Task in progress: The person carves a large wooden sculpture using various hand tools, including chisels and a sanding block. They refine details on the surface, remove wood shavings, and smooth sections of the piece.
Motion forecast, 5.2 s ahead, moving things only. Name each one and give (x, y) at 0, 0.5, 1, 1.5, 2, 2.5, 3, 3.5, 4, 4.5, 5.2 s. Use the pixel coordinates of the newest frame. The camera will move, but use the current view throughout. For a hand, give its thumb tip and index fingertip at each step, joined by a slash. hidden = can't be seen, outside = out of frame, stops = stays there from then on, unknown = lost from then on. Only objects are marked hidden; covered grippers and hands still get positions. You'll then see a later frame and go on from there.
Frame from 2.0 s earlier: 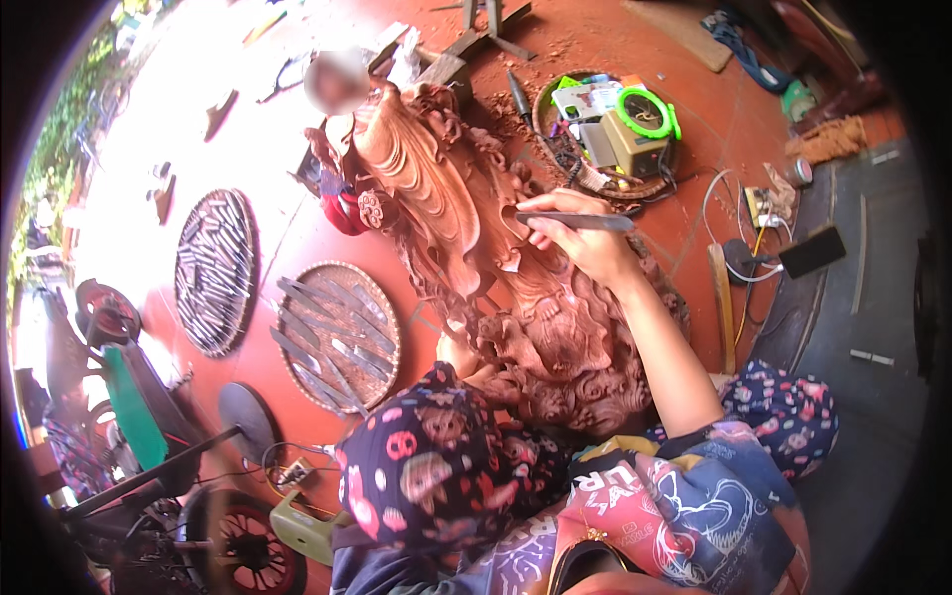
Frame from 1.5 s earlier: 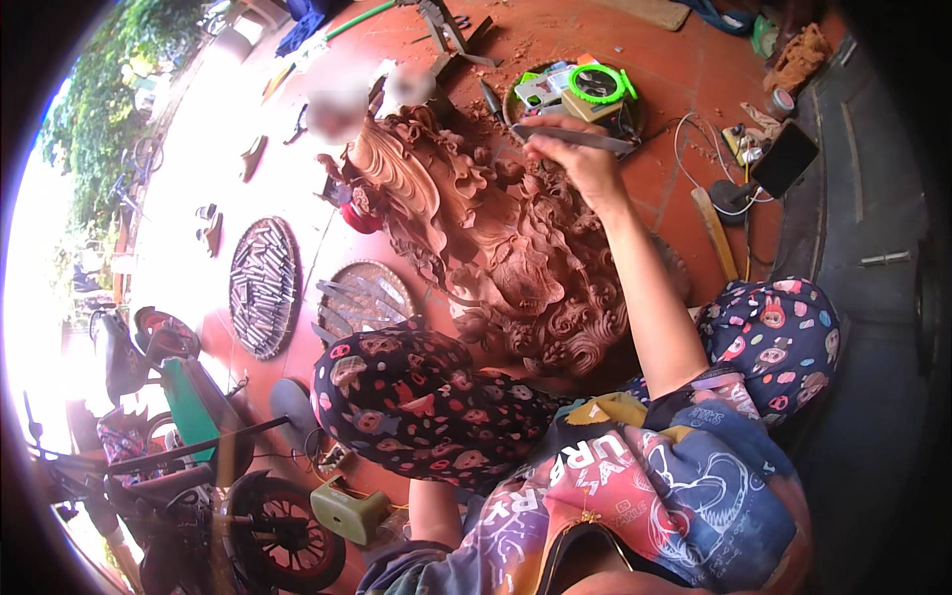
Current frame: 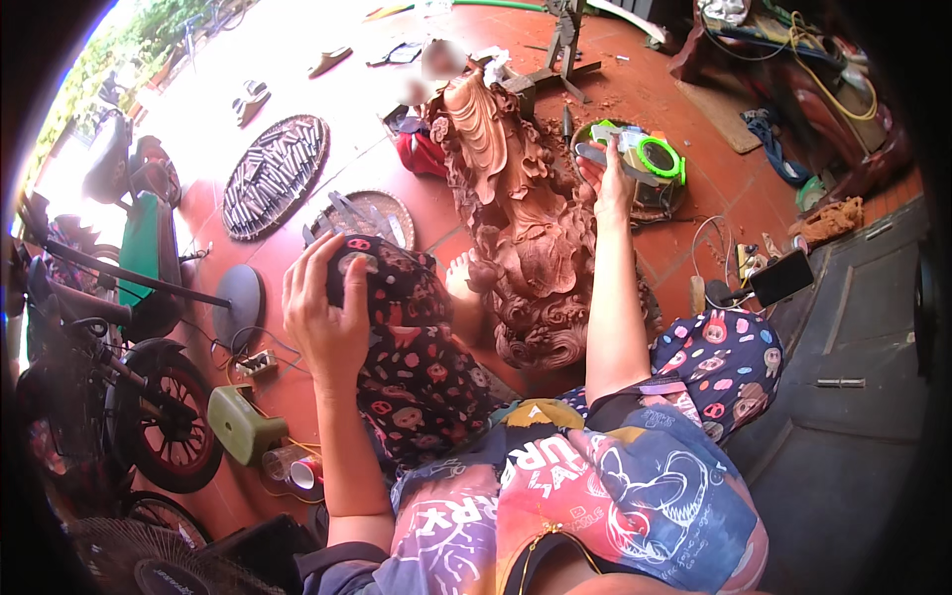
left hand: (357, 259)/(338, 240) (516, 431)/(530, 433) (583, 548)/(645, 580) (551, 548)/(735, 591) (519, 569)/(776, 545) outside/(778, 537) outside/(772, 545) (543, 589)/(742, 549) (576, 594)/(603, 522) (642, 591)/(715, 535) (598, 292)/(608, 276)
right hand: (612, 140)/(592, 143) (605, 149)/(587, 150) (602, 149)/(586, 149) stops

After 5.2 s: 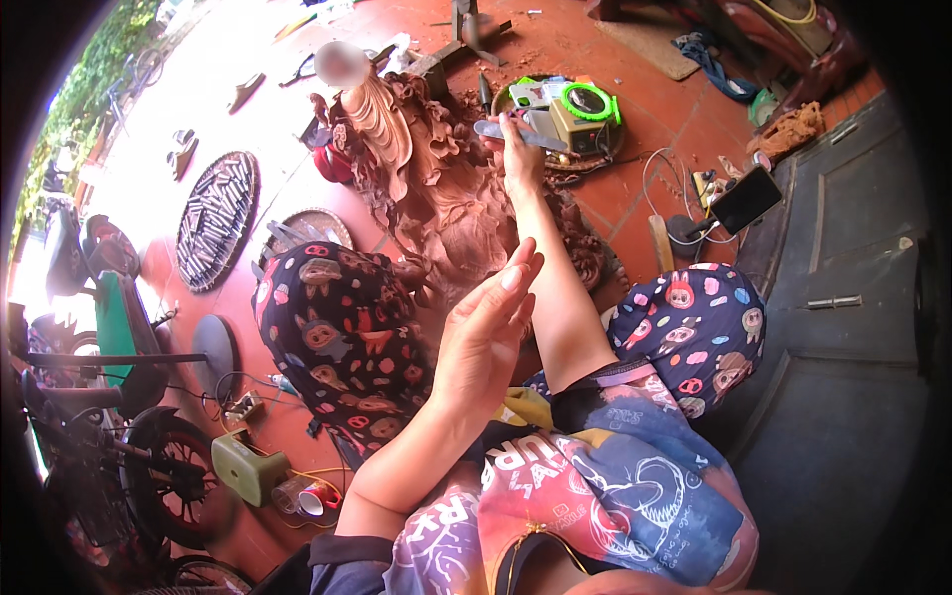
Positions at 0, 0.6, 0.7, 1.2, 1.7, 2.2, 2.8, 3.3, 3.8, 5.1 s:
flat metal scraper blade: (521, 137) (528, 135) (524, 132) (538, 123) (543, 118) (549, 113) (534, 126) (520, 128) (564, 86) (518, 127)
left hand: (512, 275)/(530, 250) (234, 363)/(236, 350) (271, 364)/(277, 351) (395, 393)/(305, 381) (397, 393)/(306, 383) unknown
right hand: (505, 112)/(488, 118) (512, 112)/(497, 116) (511, 112)/(496, 116) (524, 106)/(513, 109) (528, 99)/(515, 101) (532, 96)/(520, 97) (518, 107)/(514, 107) (515, 112)/(508, 109) (539, 80)/(529, 83) (506, 106)/(498, 106)

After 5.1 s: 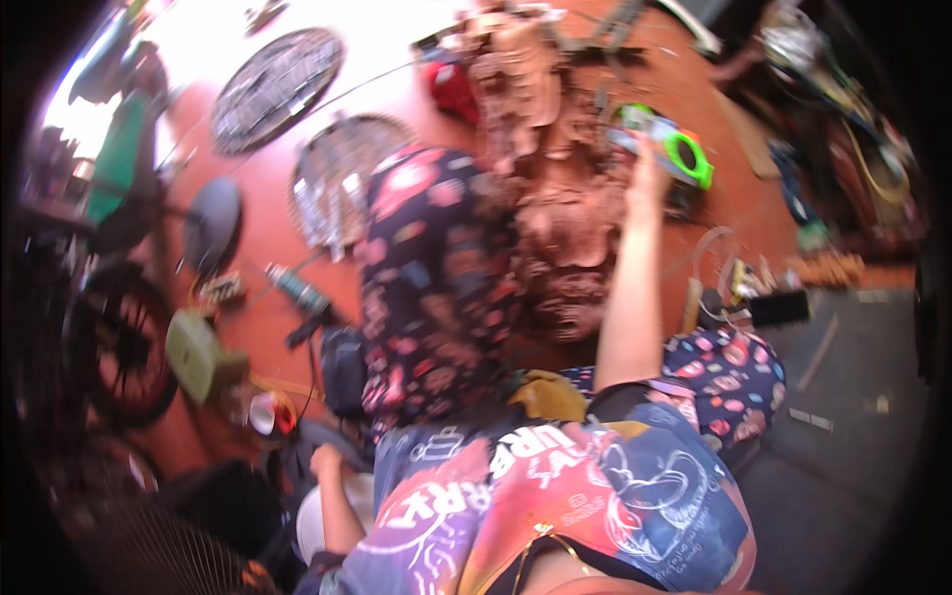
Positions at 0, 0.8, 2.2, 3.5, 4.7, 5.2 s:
flat metal scraper blade: (652, 155) (654, 180) (575, 184) (572, 174) (556, 179) (560, 179)
left hand: (360, 444)/(341, 445) (481, 254)/(413, 179) (520, 207)/(529, 179) (526, 210)/(521, 177) (519, 198)/(513, 169) (522, 201)/(512, 171)
right hand: (652, 133)/(644, 128) (652, 154)/(634, 147) (560, 170)/(576, 178) (564, 159)/(575, 166) (551, 177)/(561, 158) (553, 173)/(563, 156)

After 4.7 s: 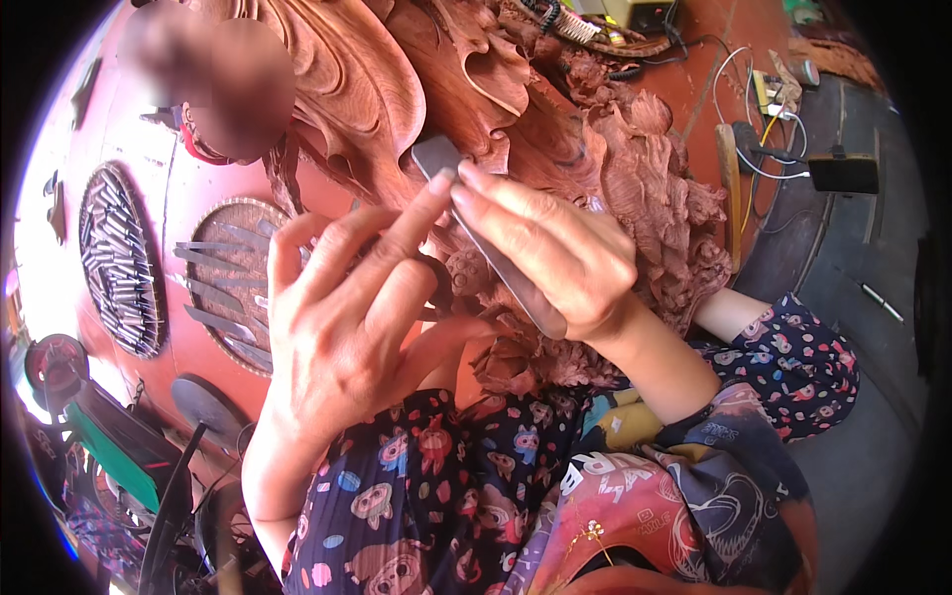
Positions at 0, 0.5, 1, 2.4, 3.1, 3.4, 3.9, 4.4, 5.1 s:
flat metal scraper blade: (488, 238) (495, 236) (492, 239) (160, 333) (291, 339) hidden hidden hidden hidden
large carved wooden statue: (461, 134) (461, 134) (461, 134) (461, 134) (465, 141) (475, 133) (429, 144) (418, 125) (443, 98)
left hand: (454, 317)/(402, 290) (460, 312)/(402, 286) (472, 335)/(406, 302) (192, 345)/(184, 338) (315, 331)/(305, 343) (265, 289)/(251, 288) (582, 563)/(595, 536) (683, 289)/(711, 236) (682, 248)/(705, 203)
right hand: (478, 249)/(468, 196) (478, 249)/(470, 192) (493, 230)/(469, 202) (637, 150)/(641, 93) (660, 109)/(644, 78) (659, 112)/(649, 81) (668, 171)/(676, 153) (640, 150)/(639, 135) (633, 168)/(642, 142)

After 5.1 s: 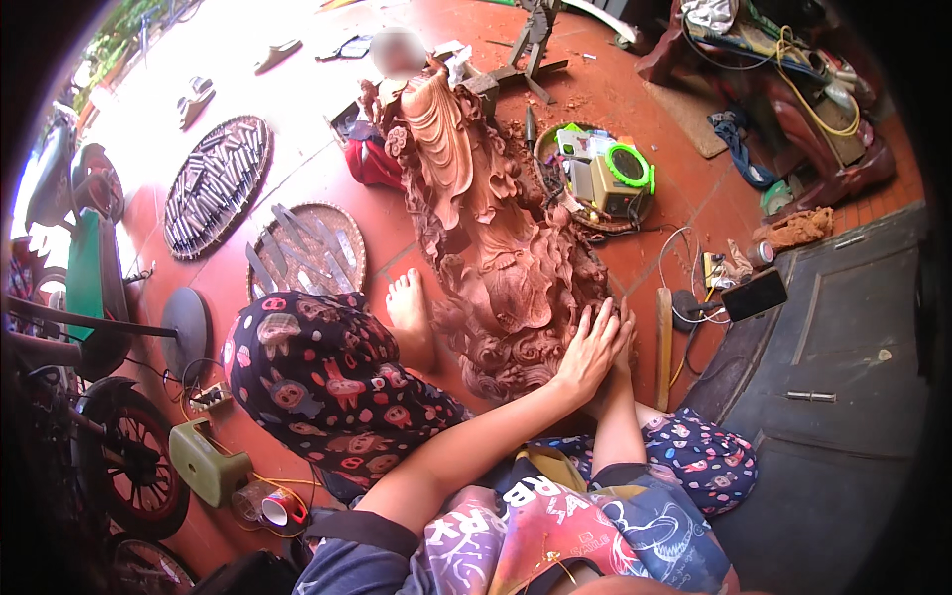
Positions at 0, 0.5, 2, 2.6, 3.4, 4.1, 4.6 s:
large carved wooden statue: (488, 231) (481, 232) (473, 229) (467, 234) (471, 237) (482, 224) (494, 233)
woven basket with power unit and green ring: (592, 178) (592, 178) (596, 178) (636, 169) (649, 164) stops
left hand: (607, 355)/(626, 318) (599, 367)/(625, 326) (598, 373)/(622, 337) (600, 378)/(619, 342) (594, 362)/(620, 324) (626, 357)/(621, 314) (454, 318)/(470, 321)
right hand: (597, 324)/(610, 308) (612, 318)/(630, 296) (576, 232)/(571, 217) (619, 207)/(622, 201) (610, 272)/(590, 270) (617, 270)/(598, 272) (615, 268)/(603, 276)

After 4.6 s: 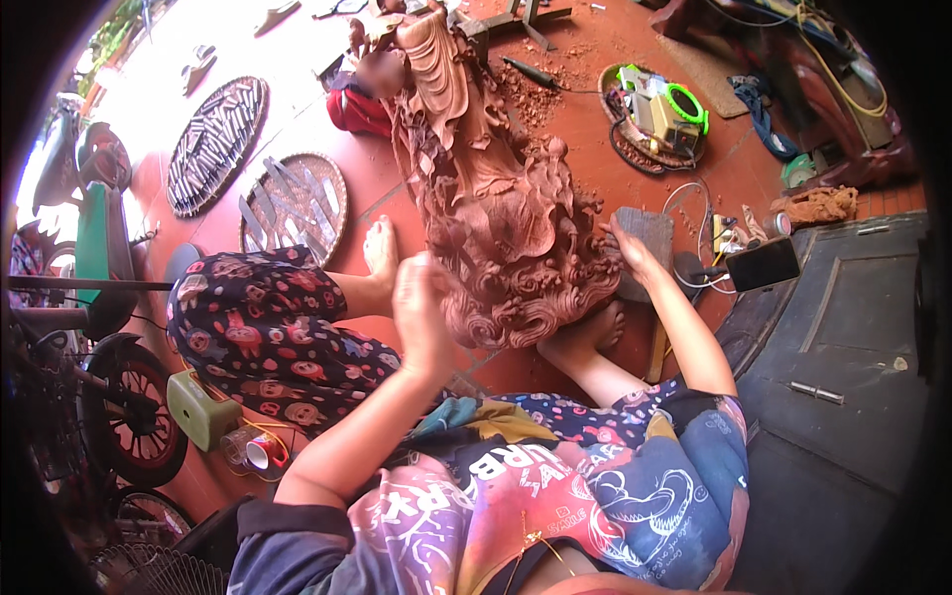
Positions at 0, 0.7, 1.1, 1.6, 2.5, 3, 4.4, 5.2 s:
large carved wooden statue: (483, 178) (495, 184) (502, 198) (454, 200) (466, 198) (465, 191) (500, 185) (483, 164)
left hand: (425, 258)/(442, 262) (441, 291)/(477, 289) (440, 289)/(472, 286) (396, 290)/(419, 287) (416, 286)/(436, 291) (427, 291)/(447, 300) (490, 291)/(489, 297) (503, 294)/(494, 304)
right hand: (611, 216)/(600, 226) (585, 216)/(569, 229) (580, 220)/(564, 234) (561, 243)/(542, 255) (588, 221)/(567, 241) (575, 246)/(571, 255) (608, 168)/(599, 154) (566, 203)/(588, 200)

